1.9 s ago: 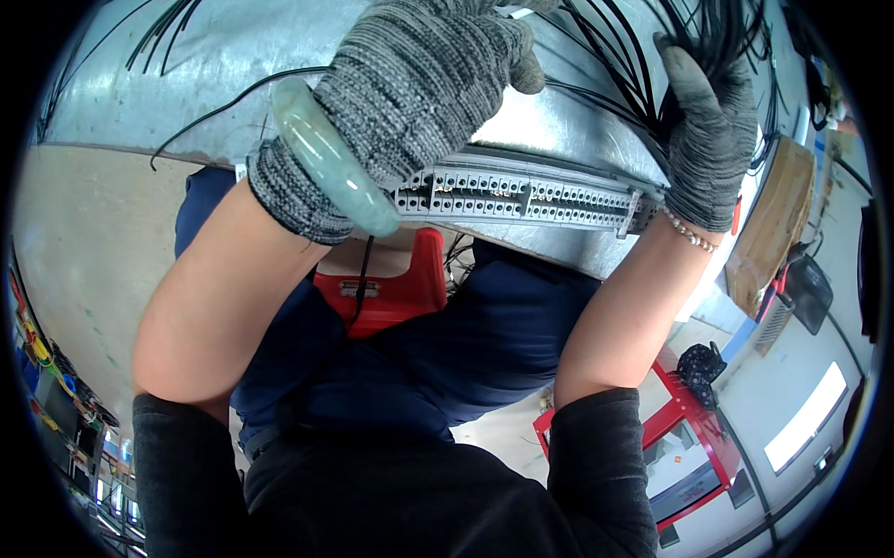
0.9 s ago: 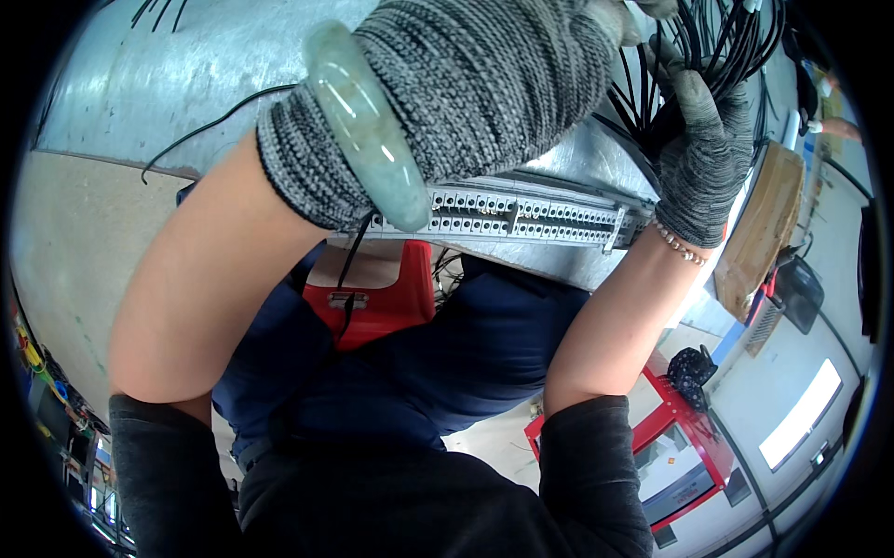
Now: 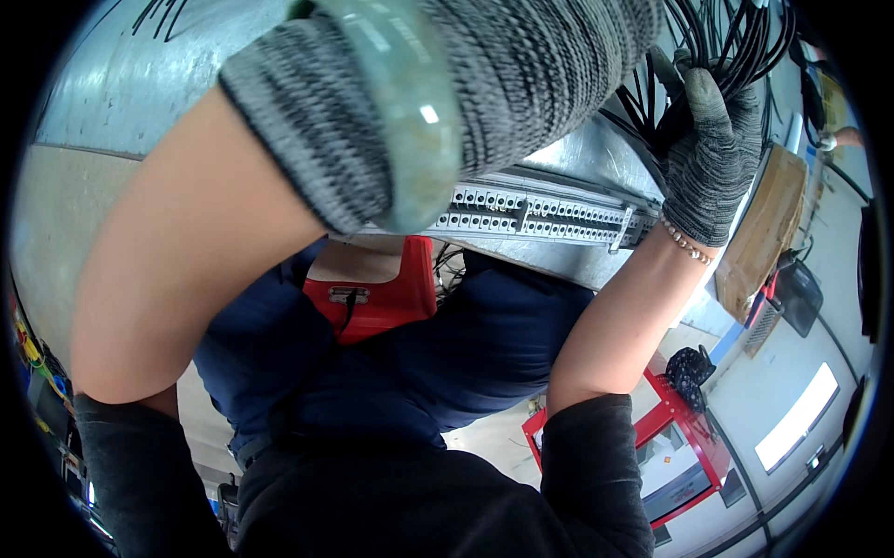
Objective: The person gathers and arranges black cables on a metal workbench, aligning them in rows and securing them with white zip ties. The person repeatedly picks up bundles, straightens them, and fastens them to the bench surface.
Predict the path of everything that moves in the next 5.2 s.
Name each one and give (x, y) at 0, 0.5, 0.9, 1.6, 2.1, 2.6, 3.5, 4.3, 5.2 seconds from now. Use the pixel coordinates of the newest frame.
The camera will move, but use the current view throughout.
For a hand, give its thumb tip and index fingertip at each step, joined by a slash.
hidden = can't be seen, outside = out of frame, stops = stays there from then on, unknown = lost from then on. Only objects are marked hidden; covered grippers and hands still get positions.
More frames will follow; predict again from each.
black cable harness with white labels: (670, 123) (670, 124) (672, 127) (666, 127) (666, 122) (666, 119) (665, 127) (636, 85) (639, 133)
left hand: (633, 49)/(643, 33) (653, 49)/(651, 36) (657, 49)/(653, 35) (665, 53)/(653, 36) (672, 59)/(657, 39) (676, 62)/(656, 40) (685, 64)/(660, 37) (679, 51)/(652, 23) (590, 206)/(608, 135)
right hand: (689, 76)/(691, 54) (705, 79)/(707, 55) (701, 85)/(699, 59) (680, 76)/(696, 54) (685, 74)/(704, 51) (692, 75)/(700, 52) (699, 79)/(709, 56) (697, 74)/(670, 54) (730, 105)/(706, 86)

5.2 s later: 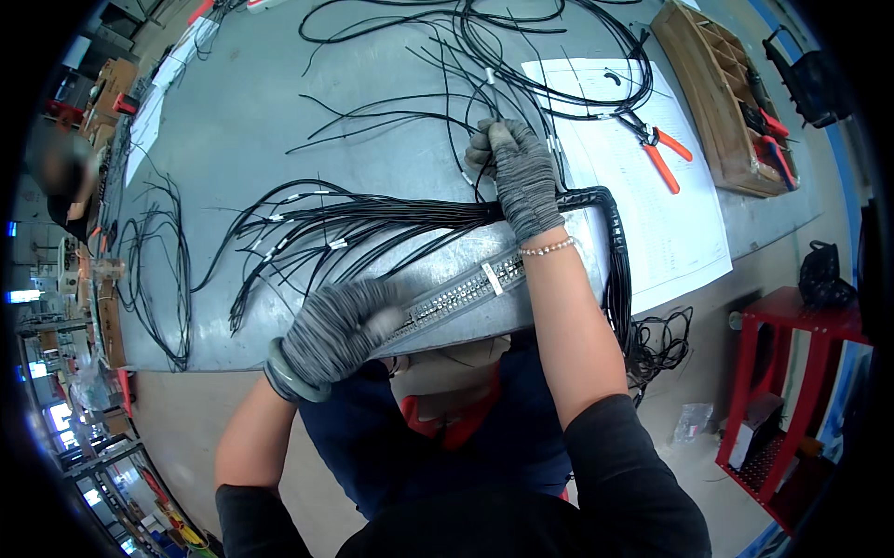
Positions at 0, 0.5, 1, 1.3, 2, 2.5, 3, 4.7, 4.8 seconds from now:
black cable harness with white labels: (468, 213) (499, 215) (502, 212) (472, 210) (469, 212) (467, 212) (467, 213) (496, 207) (493, 210)
left hand: (394, 301)/(396, 263) (553, 94)/(538, 99) (476, 170)/(464, 166) (461, 176)/(444, 173) (474, 179)/(458, 187) (485, 181)/(476, 188) (481, 168)/(470, 178) (492, 216)/(473, 193) (490, 220)/(474, 195)
right hand: (491, 122)/(477, 131) (574, 110)/(553, 83) (600, 103)/(579, 93) (494, 197)/(500, 176) (489, 221)/(500, 197) (487, 221)/(498, 194) (487, 216)/(496, 195) (497, 138)/(503, 140) (497, 138)/(501, 143)

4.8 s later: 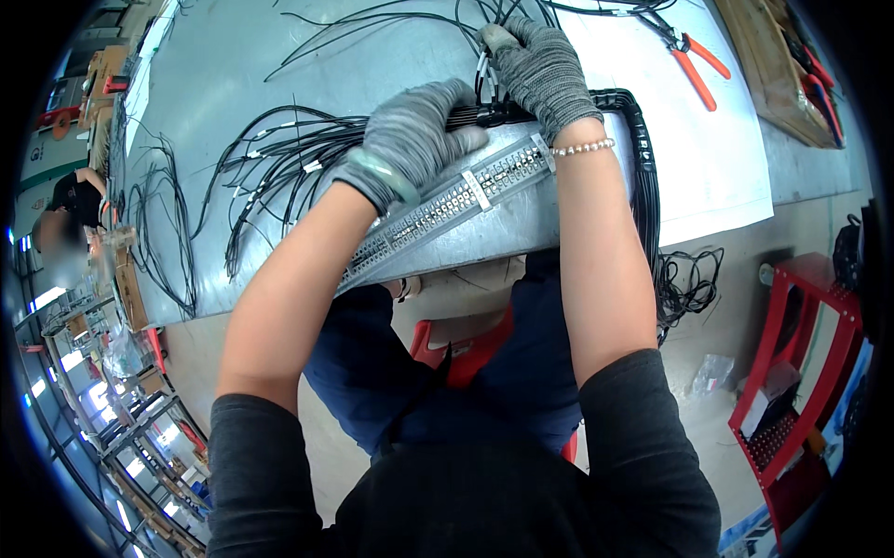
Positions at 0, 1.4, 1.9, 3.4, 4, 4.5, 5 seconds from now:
black cable harness with white labels: (486, 114) (489, 114) (473, 102) (466, 112) (481, 112) (476, 110) (447, 127)
grey terminal block rail: (430, 215) (430, 215) (430, 215) (430, 215) (430, 215) (430, 215) (459, 196)
left hand: (482, 126)/(464, 98) (482, 130)/(467, 99) (455, 122)/(466, 92) (453, 93)/(471, 87) (476, 107)/(458, 95) (463, 121)/(452, 100) (478, 217)/(455, 135)
right hand: (482, 31)/(494, 39) (502, 39)/(501, 46) (487, 114)/(493, 91) (499, 108)/(493, 95) (500, 104)/(502, 92) (600, 93)/(627, 77) (585, 71)/(592, 71)

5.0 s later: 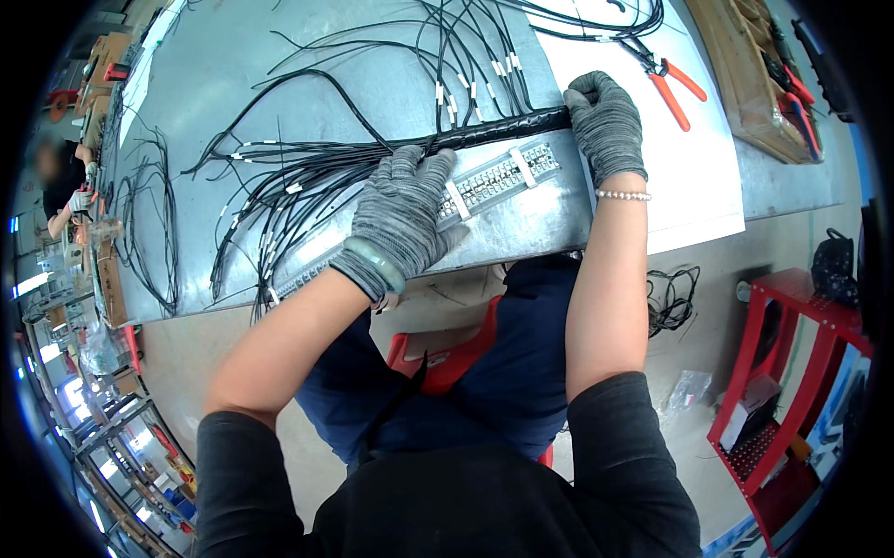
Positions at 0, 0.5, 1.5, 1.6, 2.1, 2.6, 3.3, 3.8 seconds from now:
black cable harness with white labels: (436, 141) (445, 124) (430, 135) (426, 136) (430, 134) (424, 132) (427, 133) (400, 136)
grey terminal block rail: (444, 204) (409, 169) (382, 180) (379, 182) (375, 184) (385, 182) (392, 173) (369, 181)
left hand: (460, 226)/(443, 149) (469, 186)/(464, 121) (441, 193)/(418, 121) (436, 193)/(413, 123) (439, 188)/(410, 127) (444, 183)/(410, 116) (406, 143)/(410, 131) (329, 112)/(332, 106)
right hand: (568, 94)/(574, 94) (562, 91)/(566, 93) (516, 93)/(529, 85) (519, 93)/(530, 86) (527, 88)/(534, 85) (448, 104)/(455, 92) (441, 134)/(438, 128) (447, 128)/(446, 123)

